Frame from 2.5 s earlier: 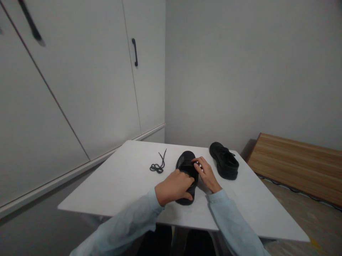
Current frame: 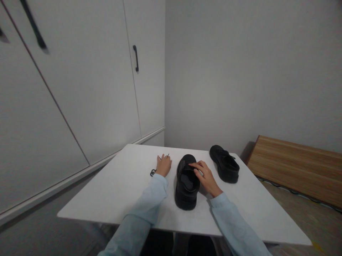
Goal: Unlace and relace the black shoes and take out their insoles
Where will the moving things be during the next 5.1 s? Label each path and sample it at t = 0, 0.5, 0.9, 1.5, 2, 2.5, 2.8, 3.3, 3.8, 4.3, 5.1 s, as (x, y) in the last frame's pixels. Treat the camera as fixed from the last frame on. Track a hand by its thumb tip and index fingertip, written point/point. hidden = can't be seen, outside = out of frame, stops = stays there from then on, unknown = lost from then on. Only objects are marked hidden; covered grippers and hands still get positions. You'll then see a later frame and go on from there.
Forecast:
black shoelace: (154, 171) (154, 172) (154, 172) (154, 172) (153, 172) (155, 172) (155, 172) (155, 173) (156, 172) (160, 173) (164, 172)
left hand: (171, 161)/(171, 159) (171, 161)/(170, 158) (170, 159)/(169, 160) (179, 158)/(179, 160) (181, 162)/(180, 162) (182, 163)/(182, 163) (182, 162)/(182, 163) (182, 163)/(182, 163) (183, 158)/(185, 157) (190, 160)/(190, 163) (191, 158)/(192, 160)
right hand: (195, 169)/(189, 165) (191, 166)/(189, 165) (190, 167)/(186, 164) (189, 167)/(187, 166) (189, 165)/(186, 163) (188, 164)/(187, 164) (188, 164)/(187, 164) (190, 165)/(188, 164) (189, 163)/(189, 162) (193, 160)/(192, 162) (199, 163)/(199, 162)

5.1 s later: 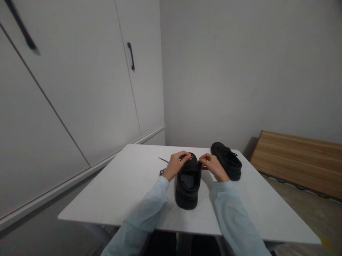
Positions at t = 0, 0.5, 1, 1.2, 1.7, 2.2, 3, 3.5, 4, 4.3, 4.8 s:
black shoelace: (163, 171) (163, 170) (165, 172) (165, 171) (166, 172) (174, 172) (203, 160) (177, 164) (177, 163) (178, 161) (181, 163)
left hand: (191, 156)/(192, 157) (197, 160)/(198, 161) (198, 162)/(198, 163) (198, 162)/(199, 160) (199, 161)/(201, 161) (195, 164)/(198, 161) (195, 163)/(198, 161) (164, 159)/(164, 156) (165, 155)/(165, 155) (177, 149)/(176, 150) (188, 158)/(186, 153)
right hand: (199, 160)/(199, 160) (202, 163)/(201, 160) (201, 161)/(201, 161) (200, 159)/(200, 163) (198, 160)/(199, 166) (201, 158)/(204, 163) (227, 144)/(222, 150) (201, 148)/(200, 156) (198, 150)/(197, 158) (196, 151)/(196, 159) (192, 154)/(193, 161)

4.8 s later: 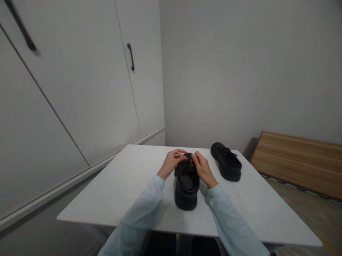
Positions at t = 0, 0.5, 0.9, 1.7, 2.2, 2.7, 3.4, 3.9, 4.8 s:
black shoelace: (180, 164) (185, 163) (185, 164) (180, 160) (180, 149) (183, 135) (191, 122) (190, 126) (172, 159)
left hand: (187, 158)/(186, 154) (189, 159)/(189, 157) (191, 164)/(190, 158) (183, 152)/(179, 151) (186, 134)/(182, 134) (188, 109)/(184, 108) (196, 72)/(196, 70) (197, 80)/(197, 79) (173, 124)/(175, 123)
right hand: (192, 155)/(193, 162) (191, 156)/(193, 163) (191, 156)/(193, 162) (190, 172)/(188, 156) (189, 172)/(188, 156) (189, 172)/(189, 156) (189, 173)/(191, 156) (190, 172)/(191, 155) (188, 170)/(190, 152)

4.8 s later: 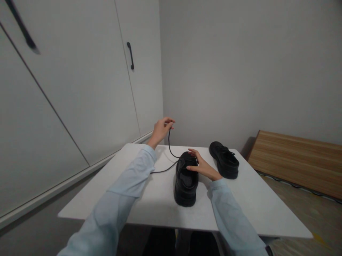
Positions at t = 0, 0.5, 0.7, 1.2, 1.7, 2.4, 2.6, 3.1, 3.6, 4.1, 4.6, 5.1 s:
black shoelace: (172, 157) (171, 166) (173, 166) (174, 167) (174, 167) (175, 166) (175, 167) (174, 160) (188, 158) (194, 158) (197, 160) (199, 163)
left hand: (173, 123)/(175, 122) (182, 157)/(183, 156) (180, 160)/(181, 160) (181, 163)/(182, 162) (182, 162)/(182, 161) (183, 163)/(183, 160) (180, 164)/(183, 160) (170, 155)/(172, 155) (181, 157)/(180, 153) (181, 157)/(182, 155) (190, 165)/(197, 163) (190, 165)/(193, 167)
right hand: (187, 168)/(189, 151) (186, 164)/(187, 162) (188, 167)/(186, 161) (188, 166)/(186, 161) (188, 164)/(184, 162) (186, 166)/(185, 165) (187, 165)/(185, 165) (192, 158)/(192, 160) (208, 147)/(209, 148) (225, 144)/(225, 146) (226, 145)/(227, 145) (197, 157)/(198, 160)

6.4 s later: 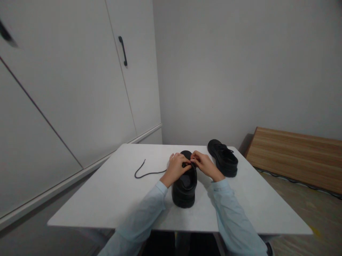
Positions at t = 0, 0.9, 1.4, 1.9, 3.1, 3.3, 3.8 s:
black shoelace: (163, 171) (172, 163) (175, 159) (174, 159) (173, 162) (174, 163) (184, 162)
left hand: (191, 166)/(191, 165) (172, 146)/(171, 149) (164, 144)/(164, 145) (164, 144)/(163, 144) (183, 163)/(180, 164) (182, 164)/(180, 164) (184, 170)/(184, 158)
right hand: (191, 160)/(192, 161) (189, 168)/(187, 155) (189, 169)/(186, 157) (189, 169)/(187, 156) (182, 167)/(182, 168) (183, 166)/(183, 168) (198, 150)/(200, 156)

